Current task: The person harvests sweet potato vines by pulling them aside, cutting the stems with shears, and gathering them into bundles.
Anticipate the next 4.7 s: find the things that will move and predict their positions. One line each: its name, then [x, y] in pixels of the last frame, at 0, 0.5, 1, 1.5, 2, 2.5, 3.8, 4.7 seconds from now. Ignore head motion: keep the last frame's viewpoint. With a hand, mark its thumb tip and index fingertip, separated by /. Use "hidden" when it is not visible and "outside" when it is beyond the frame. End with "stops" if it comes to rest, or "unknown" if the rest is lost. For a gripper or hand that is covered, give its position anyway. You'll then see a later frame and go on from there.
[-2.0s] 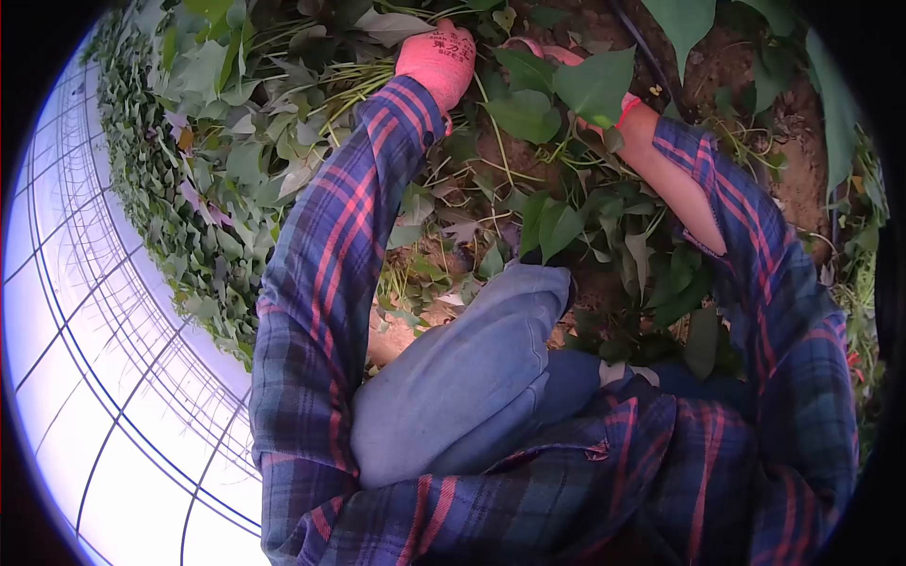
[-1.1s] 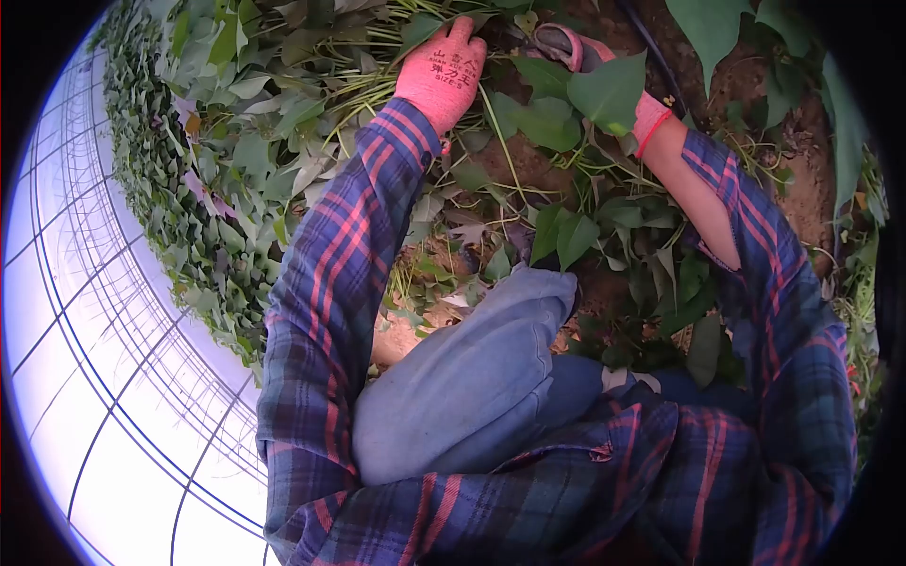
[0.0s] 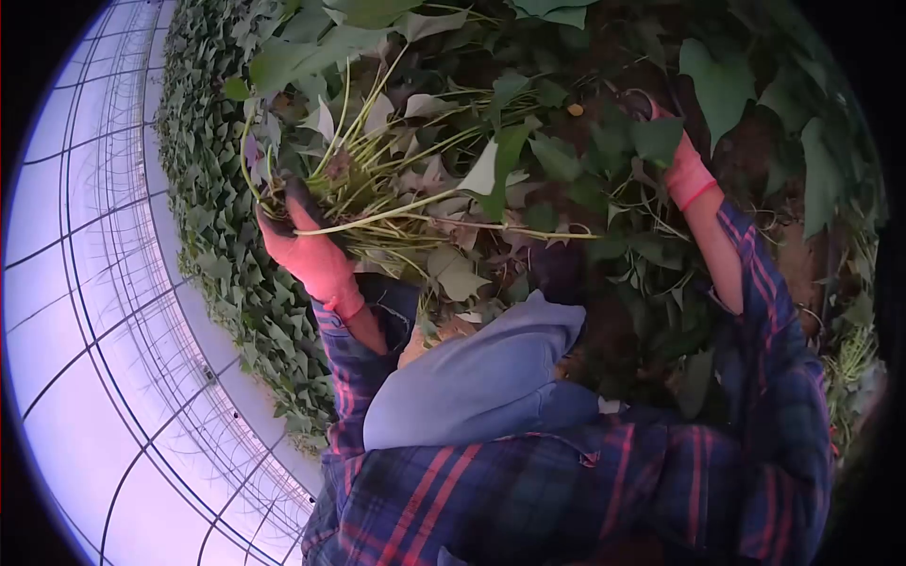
pink-handled shears: [631, 102] [612, 143] [607, 132] [603, 123] [619, 134] [619, 135] [608, 127] [584, 110]
bundle of sweet potato vines: [375, 191] [410, 191] [426, 116] [438, 115] [449, 115] [441, 119] [458, 109] [442, 89]
left hand: [298, 185]/[290, 179] [409, 192]/[399, 163] [517, 125]/[530, 111] [517, 138]/[527, 121] [540, 142]/[546, 117] [527, 143]/[536, 113] [550, 125]/[549, 94] [534, 84]/[549, 56]
right hand: [632, 113]/[618, 103] [607, 124]/[582, 116] [641, 107]/[618, 94] [617, 145]/[600, 144] [608, 134]/[601, 122] [626, 133]/[602, 111] [632, 114]/[605, 108] [612, 109]/[596, 105]

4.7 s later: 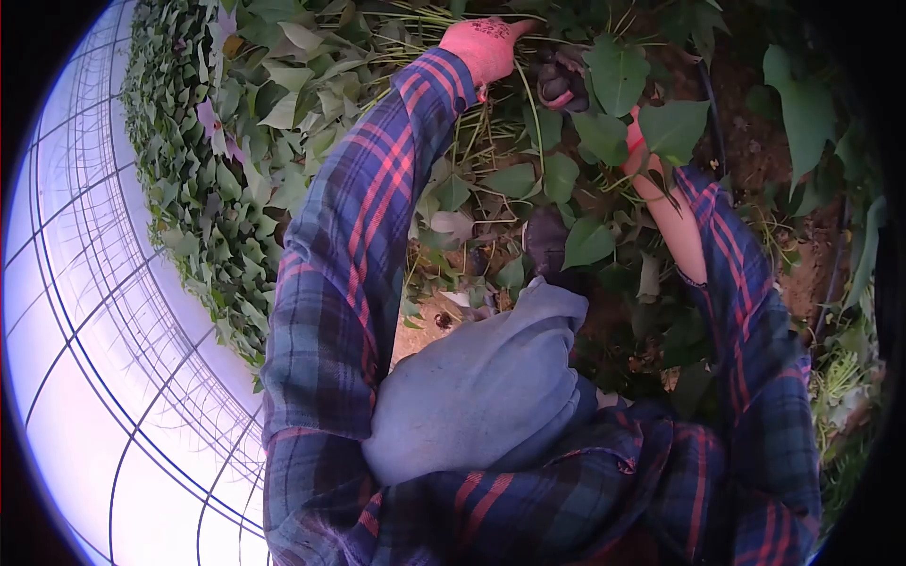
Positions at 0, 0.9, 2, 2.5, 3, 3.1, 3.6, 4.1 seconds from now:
pink-handled shears: [555, 82] [636, 117] outside outside [657, 497] [660, 452] [592, 323] [556, 267]
bundle of sweet potato vines: [396, 57] [380, 91] [277, 394] [259, 358] [319, 396] [334, 397] [341, 399] [375, 356]
left hand: [501, 52]/[520, 23] [497, 100]/[504, 65] [204, 476]/[188, 451] [209, 436]/[195, 407] [262, 446]/[254, 443] [266, 444]/[267, 437] [377, 372]/[364, 359] [445, 335]/[423, 316]
right hand: [587, 83]/[570, 78] [650, 98]/[617, 98] outside outside [647, 555]/[673, 437] [632, 488]/[657, 369] [553, 424]/[546, 381] [576, 320]/[563, 279]

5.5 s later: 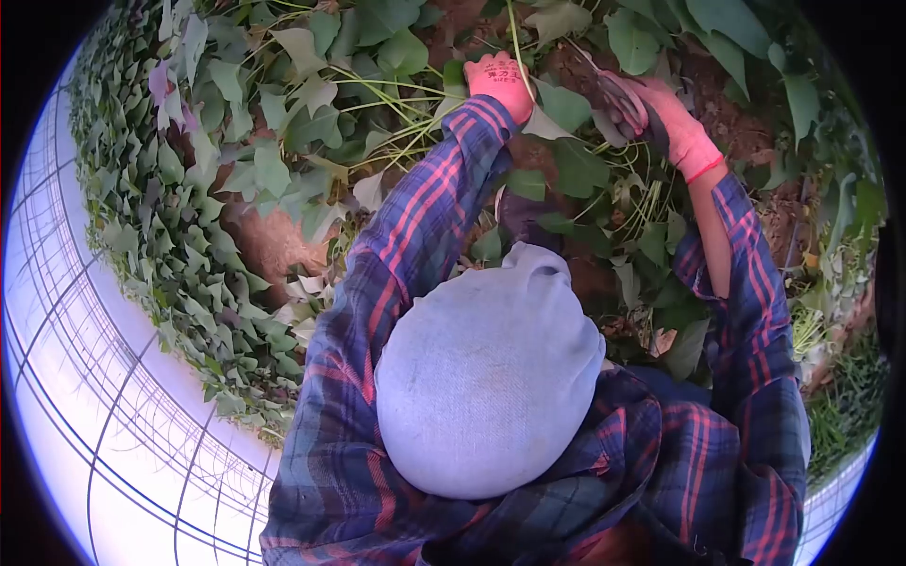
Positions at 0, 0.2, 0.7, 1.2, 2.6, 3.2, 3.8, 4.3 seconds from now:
pink-handled shears: [609, 85] [598, 93] [591, 90] [585, 89] [560, 91] [600, 96] [597, 56] [592, 58]
bundle of sweet potato vines: [411, 110] [409, 113] [401, 115] [397, 114] outside [391, 20] [394, 31] [390, 30]
left hand: [524, 85]/[512, 77] [536, 81]/[516, 69] [535, 77]/[515, 66] [539, 77]/[516, 61] outside [544, 17]/[543, 7] [553, 13]/outside [546, 25]/[563, 6]
right hand: [617, 80]/[597, 81] [595, 84]/[580, 92] [586, 85]/[571, 81] [582, 97]/[562, 82] [568, 110]/[583, 107] [599, 93]/[603, 104] [611, 44]/[601, 47] [592, 45]/[586, 56]

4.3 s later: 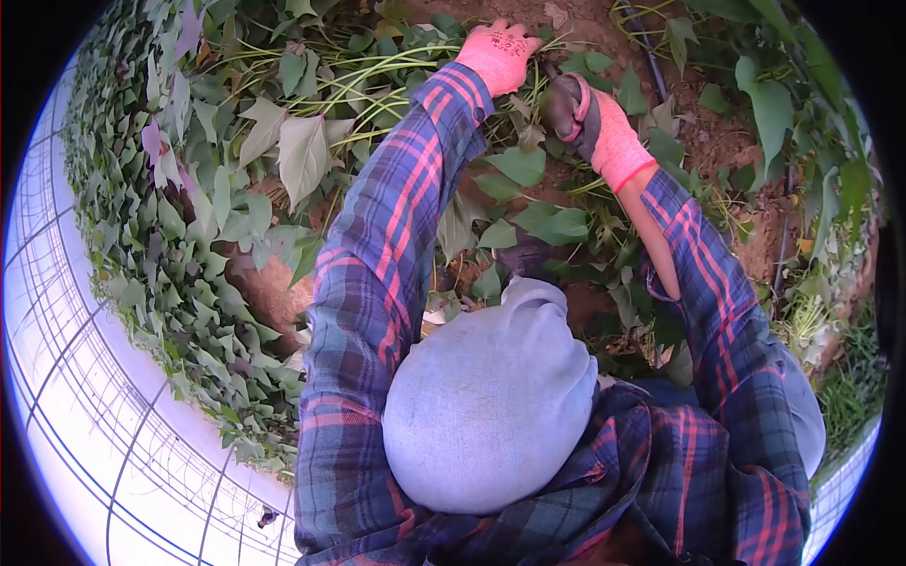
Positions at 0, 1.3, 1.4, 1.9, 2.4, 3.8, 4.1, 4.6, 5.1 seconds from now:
pink-handled shears: [566, 91] [618, 159] [624, 158] [522, 218] [416, 122] [437, 65] [414, 95] stops
bundle of sweet potato vines: [371, 82] [342, 172] [355, 183] [236, 415] [280, 198] [312, 197] [293, 191] stops
left hand: [520, 60]/[533, 38] [430, 132]/[403, 109] [309, 200]/[289, 185] [221, 416]/[197, 409] [378, 168]/[384, 143] [387, 161]/[381, 139] [375, 139]/[372, 121] [390, 134]/[381, 107] [386, 132]/[380, 101]
right hand: [565, 77]/[561, 89] [622, 153]/[608, 149] [624, 153]/[609, 147] [538, 242]/[533, 204] [421, 131]/[432, 111] [437, 54]/[431, 67] [419, 84]/[419, 98] [412, 87]/[417, 104] [399, 91]/[411, 105]

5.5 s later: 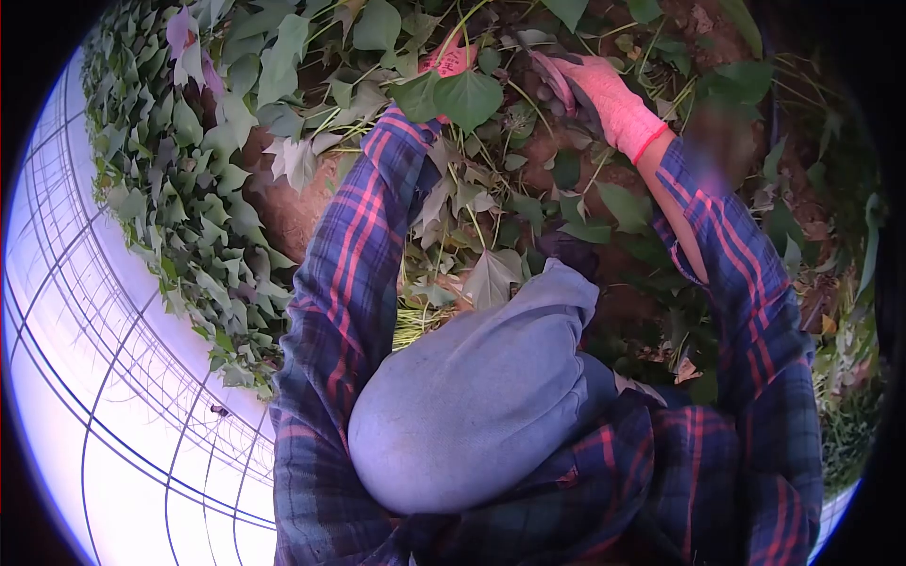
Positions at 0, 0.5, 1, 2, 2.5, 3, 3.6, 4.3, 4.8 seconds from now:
pink-handled shears: [541, 65] [541, 63] [537, 76] [569, 127] [565, 103] [547, 8] [514, 46] [511, 46] [525, 30]
bundle of sweet potato vines: [354, 116] [355, 117] [356, 120] [364, 114] [295, 193] [347, 111] [341, 72] [345, 81] [344, 103]
left hand: [485, 72]/[484, 40] [489, 72]/[486, 34] [483, 75]/[481, 39] [477, 65]/[463, 32] [226, 212]/[210, 209] [442, 76]/[445, 51] [436, 25]/[439, 6] [450, 36]/[451, 12] [339, 70]/[324, 52]
right hand: [541, 54]/[538, 72] [536, 47]/[536, 69] [533, 63]/[534, 89] [568, 136]/[566, 121] [566, 98]/[551, 101] [533, 21]/[533, 15] [507, 38]/[508, 53] [499, 33]/[507, 54] [519, 16]/[512, 33]

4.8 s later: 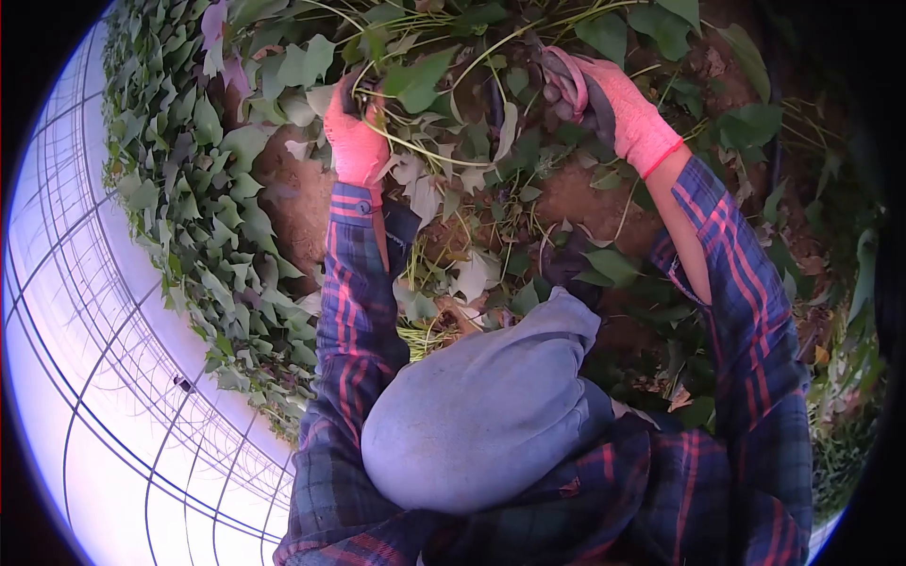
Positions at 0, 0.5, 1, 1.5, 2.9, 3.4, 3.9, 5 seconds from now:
pink-handled shears: [555, 68] [525, 96] [605, 42] [563, 46] [567, 51] [487, 150] [578, 34] [551, 82]
bundle of sweet potato vines: [375, 120] [287, 164] [359, 116] [361, 106] [377, 106] [422, 225] [379, 138] [341, 169]
left hand: [374, 88]/[361, 68] [233, 189]/[213, 185] [427, 105]/[407, 84] [457, 75]/[458, 50] [441, 48]/[424, 31] [466, 207]/[460, 150] [468, 97]/[486, 43] [281, 166]/[261, 166]
right hand: [550, 53]/[542, 69] [524, 95]/[540, 101] [608, 38]/[591, 41] [563, 32]/[554, 45] [564, 40]/[554, 51] [488, 166]/[494, 165] [567, 26]/[554, 32] [555, 74]/[540, 81]

